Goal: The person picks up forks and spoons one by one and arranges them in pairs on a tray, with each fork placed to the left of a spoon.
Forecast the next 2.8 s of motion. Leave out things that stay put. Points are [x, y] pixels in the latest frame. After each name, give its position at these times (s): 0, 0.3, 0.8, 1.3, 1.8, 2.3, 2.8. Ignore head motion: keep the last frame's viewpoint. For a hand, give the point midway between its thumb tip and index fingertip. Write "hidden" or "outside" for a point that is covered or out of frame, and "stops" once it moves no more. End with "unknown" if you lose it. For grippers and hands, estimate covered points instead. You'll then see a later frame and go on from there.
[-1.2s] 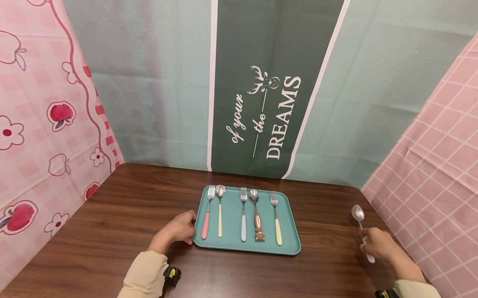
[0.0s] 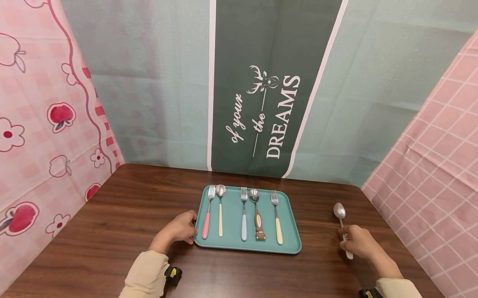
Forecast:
metal spoon with white handle: [343, 229] [334, 227] [320, 224] [308, 221] [299, 219] [290, 216] [288, 218]
right hand: [349, 241] [340, 239] [326, 236] [314, 233] [304, 231] [295, 227] [291, 232]

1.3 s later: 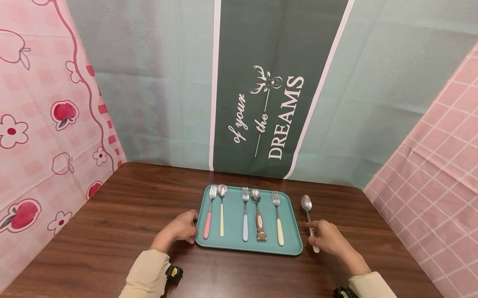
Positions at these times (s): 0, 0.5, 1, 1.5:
metal spoon with white handle: [310, 223] [300, 220] [291, 217] [289, 220]
right hand: [316, 235] [306, 232] [296, 228] [292, 233]

